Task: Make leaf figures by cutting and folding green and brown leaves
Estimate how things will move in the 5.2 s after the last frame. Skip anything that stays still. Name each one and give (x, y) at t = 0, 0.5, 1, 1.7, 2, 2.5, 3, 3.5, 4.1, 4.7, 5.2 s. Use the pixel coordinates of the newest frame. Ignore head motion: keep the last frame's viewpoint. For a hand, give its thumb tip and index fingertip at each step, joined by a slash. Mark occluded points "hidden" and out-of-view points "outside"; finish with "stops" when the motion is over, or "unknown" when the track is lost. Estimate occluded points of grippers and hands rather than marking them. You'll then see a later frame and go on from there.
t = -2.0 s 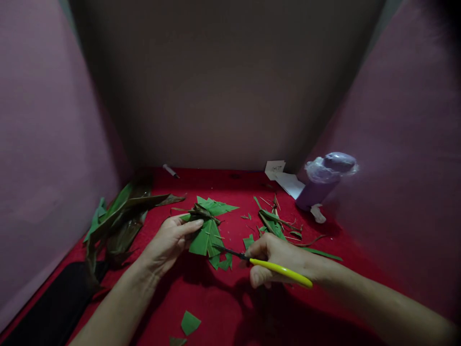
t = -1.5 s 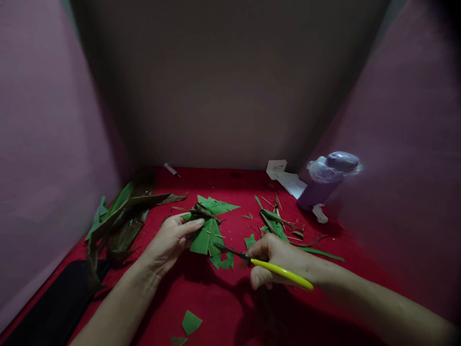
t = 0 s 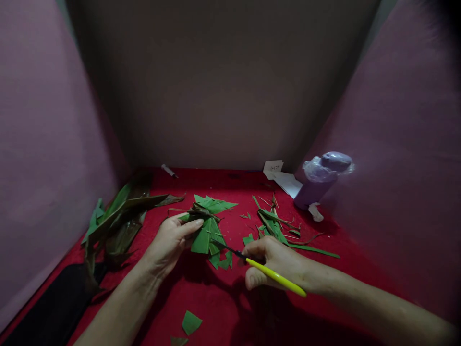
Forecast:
left hand: (206, 221)/(208, 217) (206, 221)/(208, 217) (208, 223)/(211, 219) (209, 223)/(213, 219) (210, 225)/(213, 218) (211, 226)/(214, 220) stops
right hand: (239, 286)/(262, 274) (240, 287)/(259, 277) (240, 282)/(253, 280) (239, 282)/(257, 281) (240, 286)/(260, 280) (242, 287)/(259, 281) (246, 293)/(260, 279) (247, 293)/(267, 281) (241, 288)/(267, 281) (242, 293)/(261, 286) (242, 295)/(263, 284)

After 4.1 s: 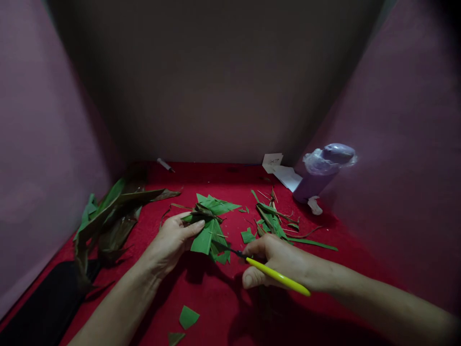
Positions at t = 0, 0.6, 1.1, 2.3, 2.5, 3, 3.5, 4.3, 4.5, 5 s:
green leaf butterfly: (209, 219) (210, 219) (209, 220) (211, 221) (205, 216) (203, 213) (204, 211) (207, 211) stops
scissors with yellow and red handles: (258, 265) (258, 265) (257, 265) (258, 270) (260, 274) (257, 272) (255, 265) stops
left hand: (210, 223)/(212, 216) (211, 223)/(213, 216) (210, 224)/(213, 217) (212, 224)/(214, 217) (206, 220)/(207, 214) (200, 220)/(202, 213) (198, 216)/(201, 213) (199, 216)/(203, 212) (200, 216)/(199, 214) (193, 207)/(204, 208)
right hand: (240, 286)/(266, 278) (240, 291)/(259, 283) (240, 293)/(262, 280) (238, 294)/(270, 276) (247, 308)/(264, 289) (240, 287)/(259, 281) (237, 278)/(254, 275) (233, 275)/(251, 273) (236, 275)/(253, 274) (239, 277)/(252, 275)

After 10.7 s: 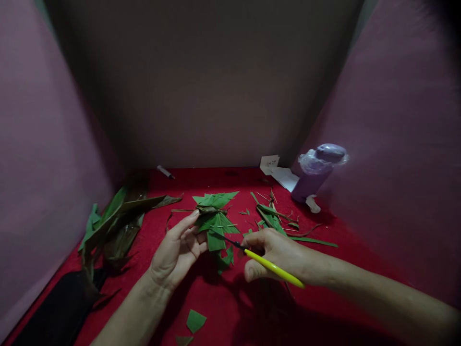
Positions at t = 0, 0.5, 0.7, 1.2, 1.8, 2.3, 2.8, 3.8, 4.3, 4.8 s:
green leaf butterfly: (212, 214) (213, 215) (214, 215) (214, 215) (214, 215) (216, 216) (216, 216) (204, 207) (205, 203) (238, 188)
scissors with yellow and red handles: (256, 258) (255, 258) (256, 258) (256, 259) (254, 258) (254, 257) (255, 259) (262, 224) (276, 225) (276, 225)
left hand: (201, 215)/(211, 210) (201, 215)/(211, 211) (201, 215)/(212, 210) (203, 216)/(215, 212) (203, 217)/(213, 212) (205, 217)/(215, 213) (205, 219)/(215, 215) (191, 213)/(194, 210) (196, 218)/(201, 210) (201, 238)/(199, 215)
right hand: (240, 276)/(259, 267) (239, 277)/(256, 269) (238, 276)/(255, 271) (238, 277)/(253, 273) (238, 276)/(255, 269) (237, 271)/(248, 275) (236, 275)/(257, 272) (261, 225)/(256, 224) (222, 215)/(222, 212) (258, 184)/(257, 185)

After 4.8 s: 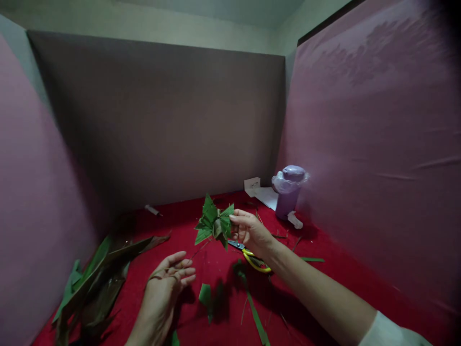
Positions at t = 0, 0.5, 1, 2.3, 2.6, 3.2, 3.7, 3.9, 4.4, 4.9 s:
green leaf butterfly: (216, 223) (209, 252) (195, 257) (195, 261) (194, 259) (197, 258) (193, 255) (195, 253) (196, 252) (192, 251)
left hand: (187, 280)/(185, 254) (181, 252)/(190, 247) (192, 260)/(189, 257) (192, 261)/(192, 254) (193, 260)/(193, 254) (195, 262)/(197, 252) (193, 261)/(193, 250) (188, 257)/(188, 253) (182, 254)/(188, 255) (189, 261)/(185, 257)
right hand: (232, 217)/(233, 217) (219, 235)/(224, 236) (208, 252)/(211, 251) (205, 262)/(208, 258) (206, 258)/(209, 258) (207, 256)/(210, 255) (206, 259)/(209, 257) (209, 256)/(211, 254) (210, 255)/(212, 253) (209, 254)/(208, 258)

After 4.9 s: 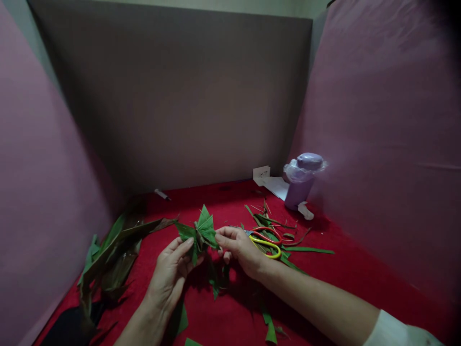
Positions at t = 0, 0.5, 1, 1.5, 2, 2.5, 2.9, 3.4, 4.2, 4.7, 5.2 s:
green leaf butterfly: (198, 234) (204, 233) (205, 232) (206, 229) (202, 233) (201, 234) (200, 233) (204, 230) (198, 239) (197, 241) (197, 243)
left hand: (194, 243)/(191, 239) (180, 234)/(194, 235) (198, 243)/(197, 237) (196, 240)/(199, 235) (203, 243)/(201, 234) (205, 243)/(202, 233) (204, 244)/(203, 235) (196, 237)/(202, 234) stops
right hand: (215, 237)/(214, 241) (216, 236)/(219, 237) (216, 238)/(217, 237) (217, 237)/(219, 237) (213, 241)/(219, 242) (211, 243)/(218, 244) (213, 237)/(218, 245) (214, 239)/(217, 242) (211, 247)/(217, 250) stops

